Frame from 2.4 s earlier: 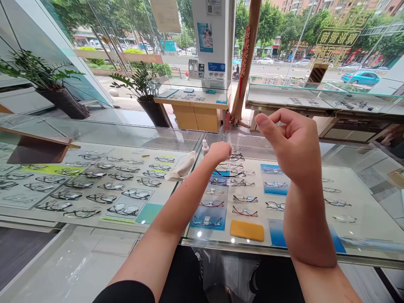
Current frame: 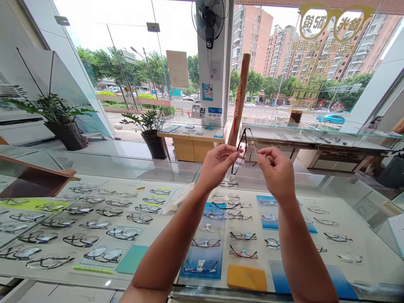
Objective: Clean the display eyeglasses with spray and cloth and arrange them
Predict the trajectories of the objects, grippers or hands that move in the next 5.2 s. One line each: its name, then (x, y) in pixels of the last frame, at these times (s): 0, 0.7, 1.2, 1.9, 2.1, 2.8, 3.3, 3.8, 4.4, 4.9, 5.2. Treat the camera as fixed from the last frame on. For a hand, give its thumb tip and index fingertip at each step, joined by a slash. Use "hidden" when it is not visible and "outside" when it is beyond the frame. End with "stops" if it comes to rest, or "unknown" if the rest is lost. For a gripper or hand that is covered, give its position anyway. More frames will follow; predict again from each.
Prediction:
black-rimmed eyeglasses with tag: (244, 151) (246, 150) (248, 151) (238, 139) (233, 137) (246, 151) (246, 153) (248, 154) (262, 167) (262, 185) (260, 186)
small spray bottle: (206, 180) (206, 180) (206, 180) (206, 180) (206, 180) (206, 180) (206, 180) (206, 180) (206, 180) (205, 180) (214, 181)
left hand: (241, 154)/(240, 154) (242, 152)/(240, 154) (247, 154)/(243, 157) (231, 144)/(229, 148) (227, 142)/(225, 145) (243, 154)/(240, 155) (244, 155)/(240, 156) (245, 156)/(244, 157) (206, 164)/(205, 162) (209, 184)/(206, 179) (216, 181)/(217, 177)
right hand: (258, 156)/(257, 158) (250, 158)/(256, 160) (246, 161)/(256, 163) (256, 154)/(265, 159) (258, 153)/(268, 160) (248, 160)/(253, 167) (241, 163)/(250, 163) (243, 163)/(252, 165) (257, 170)/(264, 174) (259, 188)/(266, 193) (257, 188)/(266, 194)

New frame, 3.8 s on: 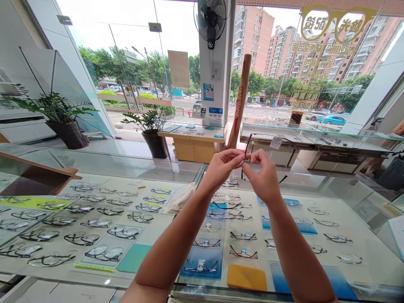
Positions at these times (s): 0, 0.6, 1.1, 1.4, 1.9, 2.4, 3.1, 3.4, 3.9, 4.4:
black-rimmed eyeglasses with tag: (249, 155) (263, 168) (263, 186) (261, 187) (255, 190) (254, 194) (244, 197) (252, 193) stops
small spray bottle: (206, 181) (206, 181) (205, 180) (215, 182) (214, 191) (220, 194) (229, 199) (232, 203) (225, 194) (202, 180)
left hand: (246, 156)/(245, 157) (207, 164)/(206, 162) (209, 184)/(207, 179) (217, 182)/(218, 177) (209, 171)/(217, 195) (218, 177)/(224, 198) (231, 185)/(233, 201) (236, 189)/(233, 206) (226, 182)/(227, 194) (205, 182)/(205, 181)
right hand: (244, 163)/(254, 166) (258, 170)/(265, 174) (259, 188)/(267, 194) (258, 189)/(266, 195) (253, 191)/(260, 197) (250, 194)/(260, 199) (244, 199)/(252, 204) (251, 193)/(259, 199) (255, 190)/(262, 196) (252, 191)/(260, 196)

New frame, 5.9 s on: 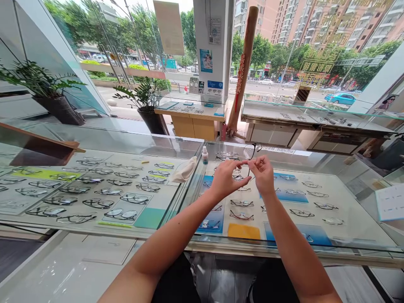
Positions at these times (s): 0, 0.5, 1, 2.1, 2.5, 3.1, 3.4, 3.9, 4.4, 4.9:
black-rimmed eyeglasses with tag: (251, 160) (250, 159) (255, 159) (252, 163) (242, 168) (241, 169) (240, 169) (240, 170) stops
beige cleaning cloth: (185, 170) (185, 170) (185, 170) (226, 161) (227, 162) (230, 159) (232, 158) (235, 163) (243, 168) (244, 166)
left hand: (249, 177)/(247, 163) (246, 175)/(244, 163) (203, 156)/(199, 151) (221, 152)/(220, 153) (231, 161)/(228, 153) (227, 155)/(230, 149) (232, 161)/(233, 146) (239, 166)/(239, 161) (237, 159)/(236, 165) (239, 163)/(237, 164)
right hand: (249, 161)/(257, 165) (248, 160)/(248, 161) (252, 159)/(253, 160) (248, 163)/(248, 165) (239, 169)/(239, 172) (238, 172)/(239, 175) (238, 172)/(238, 175) (239, 174)/(235, 175) (237, 176)/(234, 167) (237, 175)/(234, 166)

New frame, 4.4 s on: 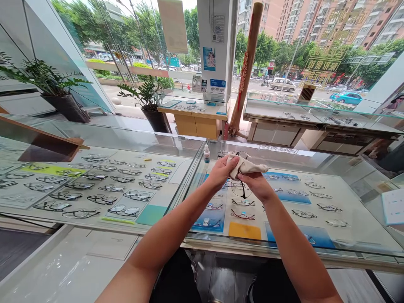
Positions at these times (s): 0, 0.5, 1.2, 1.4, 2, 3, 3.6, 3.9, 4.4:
black-rimmed eyeglasses with tag: (241, 173) (242, 172) (241, 173) (241, 173) (242, 172) (241, 171) (256, 162) (255, 161) (251, 161)
beige cleaning cloth: (245, 167) (246, 165) (245, 165) (245, 164) (246, 164) (246, 163) (236, 159) (246, 172) (247, 174)
left hand: (239, 157)/(238, 164) (241, 162)/(239, 163) (235, 156)/(236, 167) (241, 165)/(240, 163) (239, 159)/(238, 162) (239, 160)/(238, 163) (229, 150)/(232, 161) (247, 165)/(245, 176) (250, 172)/(252, 166)
right hand: (238, 175)/(235, 166) (239, 174)/(236, 165) (239, 172)/(237, 172) (240, 172)/(237, 167) (238, 173)/(236, 165) (239, 171)/(237, 167) (259, 160)/(256, 163) (254, 161)/(252, 162) (251, 161)/(249, 162)

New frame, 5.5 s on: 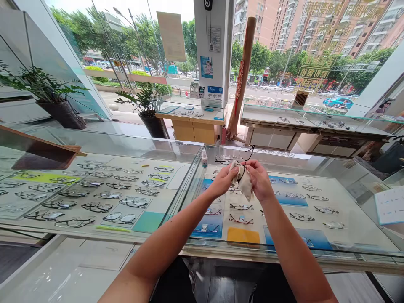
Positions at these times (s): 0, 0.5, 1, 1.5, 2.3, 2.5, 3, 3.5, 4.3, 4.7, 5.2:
black-rimmed eyeglasses with tag: (243, 165) (240, 162) (237, 160) (240, 166) (242, 164) (241, 166) (240, 163) (242, 163) (243, 165) (256, 163) (251, 166)
beige cleaning cloth: (244, 181) (236, 180) (235, 178) (238, 180) (241, 179) (241, 182) (238, 184) (239, 184) (241, 179) (210, 155) (193, 169)
left hand: (240, 167)/(241, 173) (240, 166)/(235, 174) (236, 164)/(233, 170) (235, 163)/(231, 174) (243, 172)/(239, 174) (238, 165)/(234, 176) (240, 166)/(238, 172) (243, 169)/(238, 173) (237, 163)/(233, 174) (198, 143)/(203, 152) (208, 147)/(208, 155)

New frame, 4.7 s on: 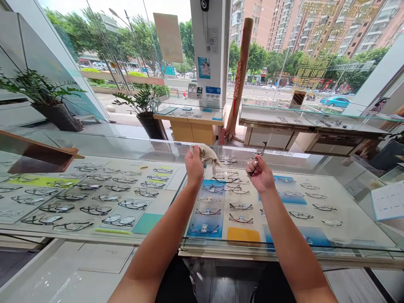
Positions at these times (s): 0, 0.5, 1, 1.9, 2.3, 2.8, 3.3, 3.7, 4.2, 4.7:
black-rimmed eyeglasses with tag: (255, 162) (250, 165) (247, 170) (242, 173) (231, 157) (238, 138) (247, 122) stops
beige cleaning cloth: (209, 155) (192, 170) (179, 182) (184, 178) stops
left hand: (197, 143)/(202, 152) (207, 147)/(207, 155) (198, 174)/(198, 175) (245, 179)/(238, 159) (229, 159)/(214, 149) (236, 146)/(215, 131) (243, 128)/(220, 107) (241, 129)/(224, 111) stops
right hand: (259, 155)/(257, 158) (252, 164)/(251, 167) (250, 168)/(250, 174) (249, 172)/(251, 179) (243, 164)/(250, 150) (243, 150)/(260, 135) (256, 131)/(275, 113) stops

